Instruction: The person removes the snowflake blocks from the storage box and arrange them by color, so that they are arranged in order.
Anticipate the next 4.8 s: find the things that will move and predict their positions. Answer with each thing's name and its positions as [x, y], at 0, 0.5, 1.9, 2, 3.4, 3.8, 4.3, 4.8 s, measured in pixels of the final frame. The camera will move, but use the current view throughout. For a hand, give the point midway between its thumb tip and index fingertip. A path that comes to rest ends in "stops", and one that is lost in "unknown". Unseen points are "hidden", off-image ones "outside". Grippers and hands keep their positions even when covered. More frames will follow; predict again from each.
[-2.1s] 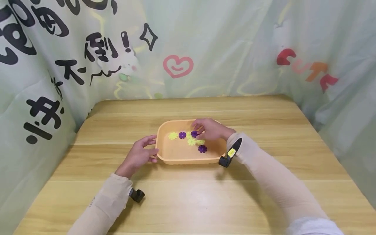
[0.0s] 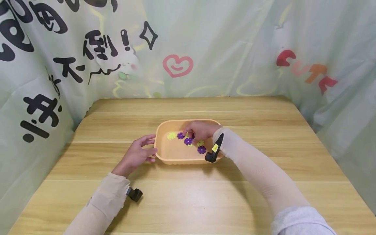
purple snowflake block: [189, 141] [188, 141] [195, 131] [197, 130] [221, 120] [230, 121] [237, 124] [238, 130]
right hand: [191, 141] [192, 143] [196, 133] [198, 132] [224, 121] [232, 123] [239, 126] [241, 132]

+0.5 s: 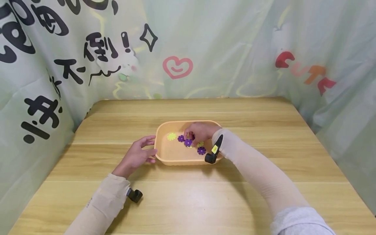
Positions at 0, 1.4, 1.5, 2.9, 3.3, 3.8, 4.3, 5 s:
purple snowflake block: [188, 142] [195, 132] [196, 131] [221, 121] [230, 122] [236, 125] [237, 131] [237, 134]
right hand: [192, 144] [196, 134] [198, 133] [223, 122] [232, 124] [239, 127] [241, 133] [241, 136]

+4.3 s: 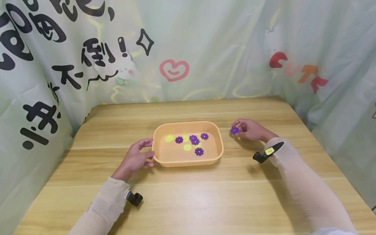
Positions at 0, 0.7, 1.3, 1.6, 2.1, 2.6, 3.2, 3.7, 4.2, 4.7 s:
right hand: [238, 132] [238, 135] [238, 136] [236, 134] [230, 129] [222, 124] [209, 123] [200, 131] [196, 138] [196, 141]

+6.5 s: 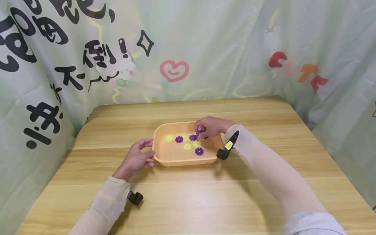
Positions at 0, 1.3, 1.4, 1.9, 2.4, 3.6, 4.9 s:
purple snowflake block: [200, 133] [216, 124] [218, 124] [227, 124] [235, 127] [242, 134] [241, 135]
right hand: [200, 136] [218, 125] [220, 125] [230, 126] [238, 128] [245, 136] [244, 134]

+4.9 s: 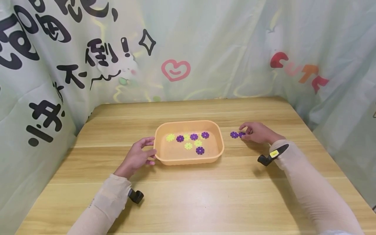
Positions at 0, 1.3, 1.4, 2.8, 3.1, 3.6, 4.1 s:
right hand: [244, 134] [225, 123] [224, 123] [193, 133] [188, 136] [184, 138] [182, 141]

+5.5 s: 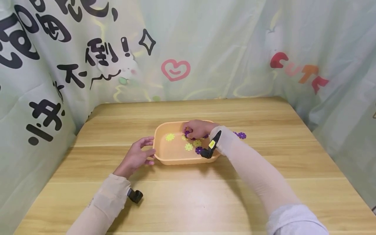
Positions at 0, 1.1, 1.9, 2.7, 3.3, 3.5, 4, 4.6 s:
purple snowflake block: [188, 134] [197, 125] [212, 121] [229, 124] [238, 127] [241, 129] [247, 133] [249, 134]
right hand: [188, 135] [199, 127] [213, 122] [231, 126] [240, 129] [244, 131] [251, 134] [252, 136]

